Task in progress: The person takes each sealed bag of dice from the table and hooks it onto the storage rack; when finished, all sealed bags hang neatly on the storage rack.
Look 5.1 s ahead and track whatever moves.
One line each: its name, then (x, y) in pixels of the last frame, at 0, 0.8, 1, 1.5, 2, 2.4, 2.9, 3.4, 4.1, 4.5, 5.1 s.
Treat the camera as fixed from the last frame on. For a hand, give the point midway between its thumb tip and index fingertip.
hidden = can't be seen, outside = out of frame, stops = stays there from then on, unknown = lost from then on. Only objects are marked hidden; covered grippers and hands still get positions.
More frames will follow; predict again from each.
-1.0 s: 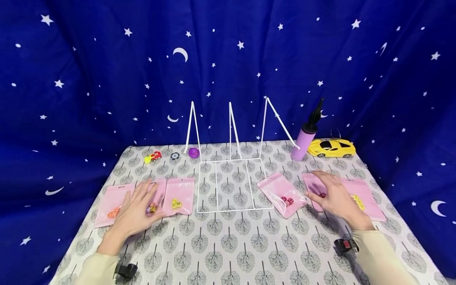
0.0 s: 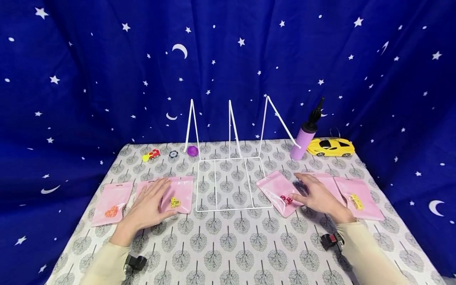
pink sealed bag of red dice: (281, 194) (281, 194) (281, 194) (281, 194) (281, 194) (280, 194) (281, 194) (283, 192) (285, 188) stops
left hand: (181, 196) (194, 194) (199, 194) (204, 194) unknown
right hand: (300, 184) (294, 184) (293, 185) (291, 185) (292, 185) (292, 186) (293, 186) (295, 187) (300, 183) (303, 182) (308, 183)

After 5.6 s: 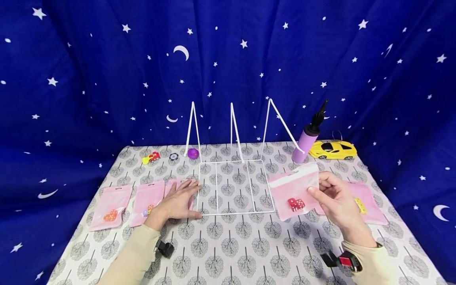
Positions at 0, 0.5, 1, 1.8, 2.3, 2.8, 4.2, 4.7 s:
pink sealed bag of red dice: (295, 191) (300, 187) (302, 183) (303, 174) (299, 169) (291, 159) (283, 141) (280, 137)
right hand: (317, 187) (322, 184) (325, 180) (324, 171) (320, 166) (310, 155) (302, 139) (300, 136)

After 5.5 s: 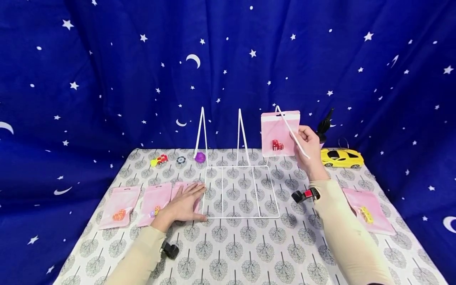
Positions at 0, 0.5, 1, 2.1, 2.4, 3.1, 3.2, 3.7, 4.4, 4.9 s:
right hand: (300, 132) (299, 130) (296, 128) (297, 141) (302, 148) (321, 165) (324, 167) (337, 175) (345, 183) (348, 188)

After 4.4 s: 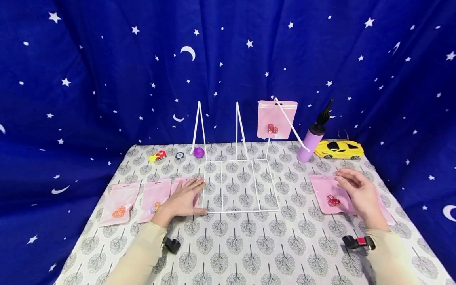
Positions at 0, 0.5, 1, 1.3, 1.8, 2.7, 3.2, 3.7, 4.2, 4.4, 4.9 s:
pink sealed bag of red dice: (331, 195) (331, 195) (331, 195) (331, 195) (332, 193) (329, 195) (329, 194) (328, 193) (327, 192) (327, 191) (326, 185)
right hand: (345, 176) (348, 181) (350, 185) (349, 186) (346, 187) (346, 189) (345, 190) (343, 192) (342, 189) stops

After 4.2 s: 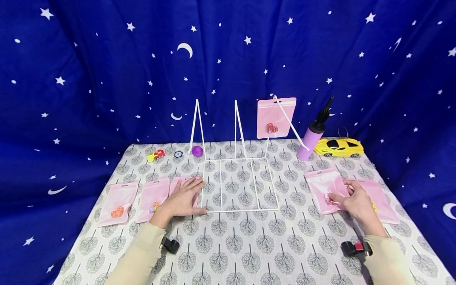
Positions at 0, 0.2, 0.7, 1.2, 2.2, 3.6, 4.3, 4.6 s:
pink sealed bag of red dice: (327, 191) (327, 190) (326, 184) (326, 180) (326, 178) (319, 177) (314, 171) (311, 169)
right hand: (342, 188) (342, 188) (341, 186) (339, 185) (340, 185) (334, 184) (329, 177) (326, 176)

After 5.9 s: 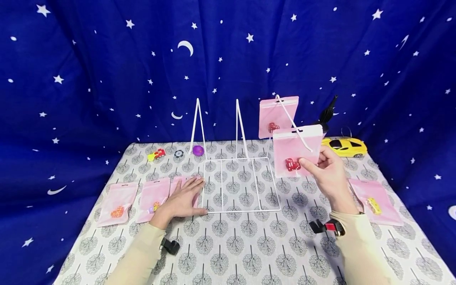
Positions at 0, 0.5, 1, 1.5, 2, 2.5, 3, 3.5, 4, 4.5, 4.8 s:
pink sealed bag of red dice: (297, 151) (291, 142) (288, 138) (285, 133) (284, 128) (282, 126) (281, 124) (280, 123) stops
right hand: (311, 156) (306, 149) (303, 145) (301, 139) (299, 135) (297, 131) (295, 129) (295, 137) (296, 139) (294, 140) (295, 145)

